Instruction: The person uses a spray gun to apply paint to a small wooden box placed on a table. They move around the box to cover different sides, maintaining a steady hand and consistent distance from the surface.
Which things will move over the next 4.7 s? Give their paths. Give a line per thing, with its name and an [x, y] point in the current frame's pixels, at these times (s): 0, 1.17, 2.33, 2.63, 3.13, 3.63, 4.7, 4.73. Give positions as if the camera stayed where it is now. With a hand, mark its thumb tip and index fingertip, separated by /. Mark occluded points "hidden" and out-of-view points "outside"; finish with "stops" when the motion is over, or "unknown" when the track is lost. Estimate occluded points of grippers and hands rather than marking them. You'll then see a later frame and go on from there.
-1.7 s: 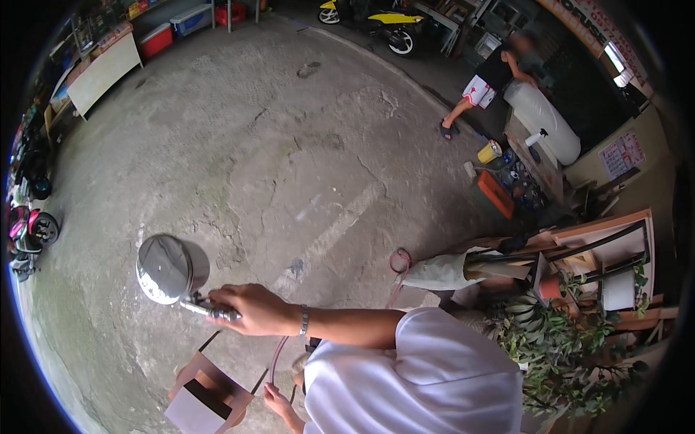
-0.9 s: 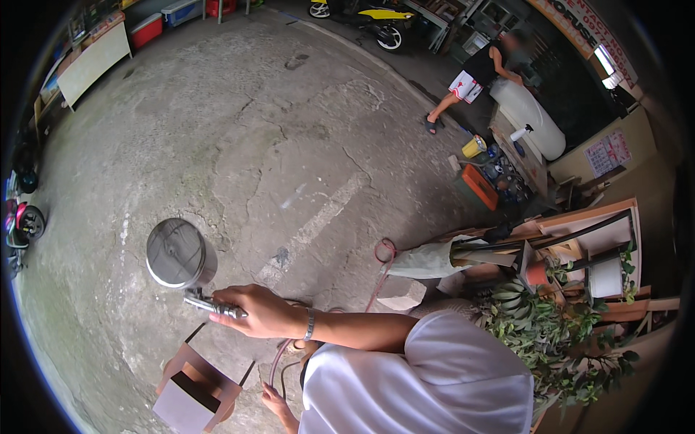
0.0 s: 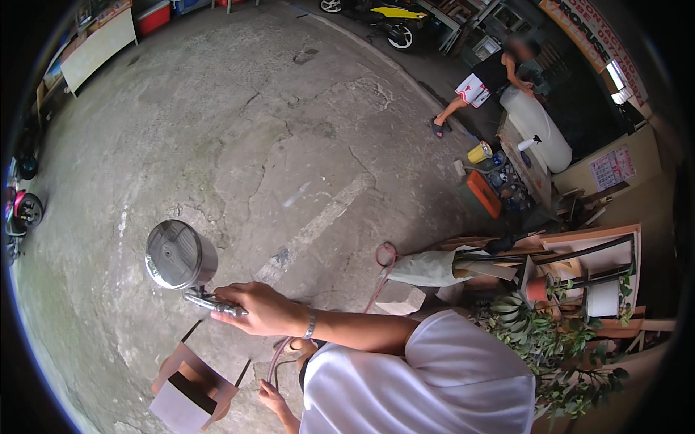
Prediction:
silver spray gun with paint cup: [194, 280] [209, 247] [297, 249] [276, 251] [250, 268] [231, 278] [196, 354] [192, 352]
red air hose: [278, 350] [302, 320] [275, 335] [273, 339] [282, 340] [313, 325] [290, 373] [284, 374]
left hand: [260, 378]/[273, 389] [283, 368]/[297, 373] [247, 342]/[252, 358] [252, 350]/[257, 365] [258, 357]/[266, 369] [294, 373]/[307, 377] [302, 424]/[315, 424] [298, 424]/[311, 424]
right hand: [216, 315]/[225, 306] [225, 282]/[232, 276] [298, 284]/[300, 271] [283, 287]/[283, 273] [265, 300]/[264, 288] [259, 312]/[254, 299] [222, 367]/[228, 355] [219, 364]/[225, 352]

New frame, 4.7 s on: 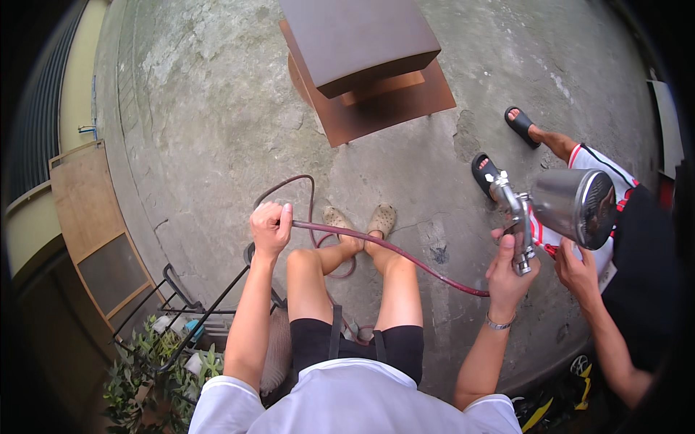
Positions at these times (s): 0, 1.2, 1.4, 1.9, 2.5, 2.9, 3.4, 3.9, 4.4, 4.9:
silver spray gun with paint cup: [539, 207] [533, 180] [544, 182] [538, 175] [388, 180] [404, 157] [497, 141] [439, 168] [364, 197] [450, 147]
red air hose: [382, 243] [378, 187] [385, 190] [378, 196] [309, 210] [315, 206] [351, 195] [329, 210] [301, 222] [331, 206]
left hand: [286, 208]/[278, 225] [311, 175]/[296, 183] [318, 180]/[303, 187] [310, 192]/[296, 199] [234, 212]/[232, 216] [238, 213]/[235, 220] [278, 209]/[266, 215] [254, 217]/[249, 224] [228, 228]/[228, 234] [255, 222]/[248, 229]
right hand: [510, 234]/[501, 237] [508, 184]/[502, 180] [525, 183]/[518, 179] [518, 175]/[511, 171] [363, 213]/[376, 203] [376, 185]/[384, 178] [474, 146]/[470, 147] [416, 184]/[415, 178] [339, 228]/[348, 215] [424, 161]/[426, 155]

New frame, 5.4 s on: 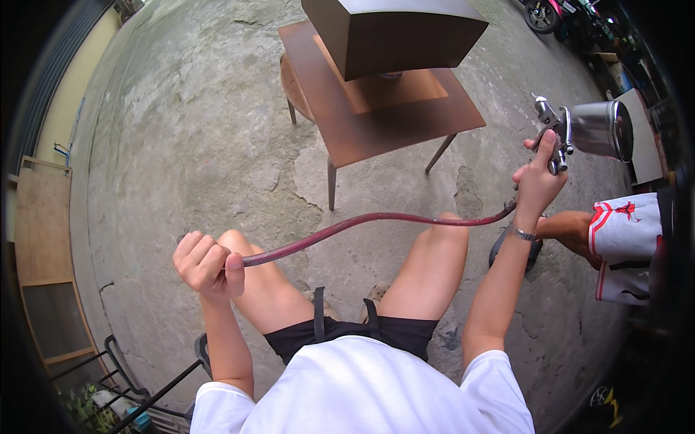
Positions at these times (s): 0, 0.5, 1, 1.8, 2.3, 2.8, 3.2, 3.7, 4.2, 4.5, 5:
silver spray gun with paint cup: [573, 129] [487, 150] [509, 124] [544, 122] [460, 159] [558, 101] [597, 115] [523, 110] [526, 103] [583, 98] [560, 114]
red air hose: [375, 216] [304, 260] [324, 243] [349, 240] [283, 274] [355, 231] [374, 223] [307, 255] [309, 253] [364, 229] [328, 249]
left hand: [236, 246]/[216, 266] [157, 244]/[160, 267] [173, 247]/[171, 271] [198, 248]/[191, 268] [137, 261]/[147, 281] [202, 259]/[193, 275] [219, 259]/[208, 274] [146, 264]/[154, 283] [149, 265]/[156, 284] [205, 264]/[196, 281] [168, 257]/[170, 275]
right hand: [545, 129]/[528, 143] [451, 204]/[441, 197] [475, 154]/[464, 161] [527, 142]/[506, 150] [414, 243]/[409, 229] [533, 115]/[519, 129] [578, 113]/[556, 126] [494, 165]/[468, 161] [489, 152]/[470, 155] [559, 104]/[538, 125] [536, 140]/[510, 153]

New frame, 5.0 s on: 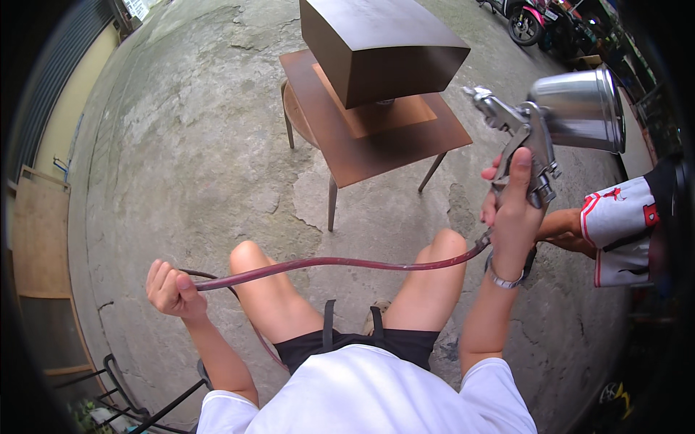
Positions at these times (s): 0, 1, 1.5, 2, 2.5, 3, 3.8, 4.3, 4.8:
silver spray gun with paint cup: [540, 124] [565, 113] [535, 138] [471, 154] [561, 114] [515, 140] [525, 130] [533, 145] [429, 195]
red air hose: [337, 261] [373, 238] [336, 265] [304, 283] [367, 230] [330, 261] [360, 240] [361, 245] [287, 286]
left hand: [185, 269]/[182, 289] [210, 266]/[200, 285] [177, 269]/[178, 287] [152, 269]/[158, 290] [208, 257]/[197, 278] [176, 260]/[176, 284] [219, 258]/[205, 281] [224, 260]/[209, 281] [157, 264]/[161, 288]
right hand: [520, 149]/[498, 164] [544, 118]/[526, 136] [513, 168]/[491, 179] [439, 218]/[433, 213] [535, 121]/[520, 136] [492, 173]/[476, 179] [501, 145]/[487, 159] [514, 154]/[496, 167] [388, 247]/[394, 238]

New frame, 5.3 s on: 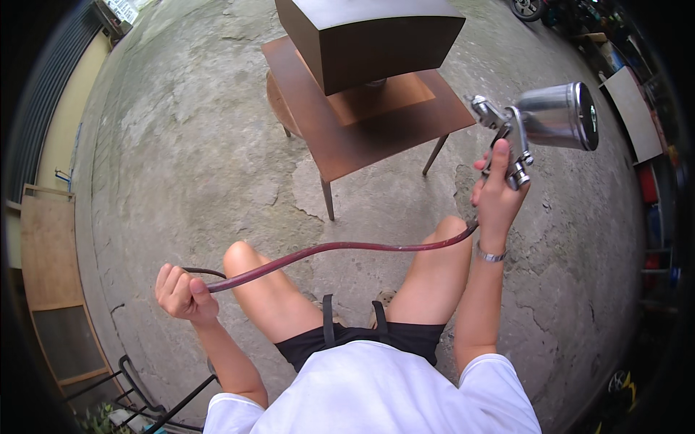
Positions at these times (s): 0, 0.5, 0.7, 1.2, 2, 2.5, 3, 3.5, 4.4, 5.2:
silver spray gun with paint cup: [526, 126] [523, 142] [469, 168] [505, 130] [518, 133] [489, 124] [605, 115] [496, 130] [579, 122] [499, 120]
red air hose: [342, 245] [334, 260] [303, 281] [321, 266] [318, 275] [302, 280] [368, 232] [303, 278] [358, 238] [321, 259]
left hand: [197, 273]/[193, 293] [189, 270]/[188, 291] [160, 277]/[167, 297] [172, 284]/[175, 303] [165, 288]/[172, 302] [148, 291]/[158, 305] [208, 280]/[204, 293] [151, 282]/[162, 296] [206, 276]/[202, 292] [174, 271]/[177, 290]
right hand: [499, 142]/[483, 156] [501, 168]/[481, 179] [431, 226]/[427, 220] [471, 165]/[462, 173] [488, 173]/[471, 181] [448, 185]/[439, 190] [576, 106]/[554, 123] [446, 211]/[439, 198] [550, 120]/[530, 134] [459, 164]/[453, 175]

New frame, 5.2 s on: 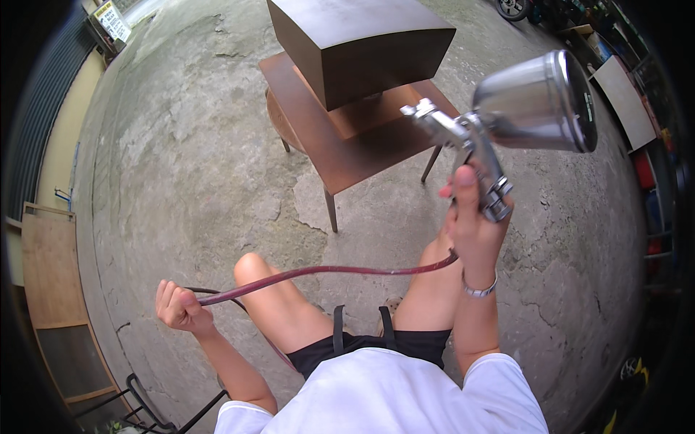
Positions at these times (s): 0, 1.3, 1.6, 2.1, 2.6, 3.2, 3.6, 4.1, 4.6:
silver spray gun with paint cup: [491, 124] [484, 142] [546, 147] [514, 177] [516, 191] [519, 200] [520, 196] [562, 190] [654, 174]
red air hose: [328, 269] [332, 269] [367, 224] [365, 248] [389, 215] [379, 218] [374, 220] [400, 216] [576, 201]
left hand: [185, 286]/[188, 305] [190, 280]/[192, 302] [255, 246]/[236, 262] [299, 246]/[287, 236] [305, 257]/[298, 242] [344, 270]/[335, 266] [376, 269]/[367, 268] [365, 324]/[350, 315] [345, 421]/[311, 398]
right hand: [456, 169]/[450, 179] [448, 182]/[444, 189] [519, 149]/[504, 157] [495, 187]/[482, 193] [498, 191]/[484, 194] [501, 203]/[491, 202] [503, 201]/[491, 199] [537, 198]/[521, 208] [653, 177]/[628, 214]

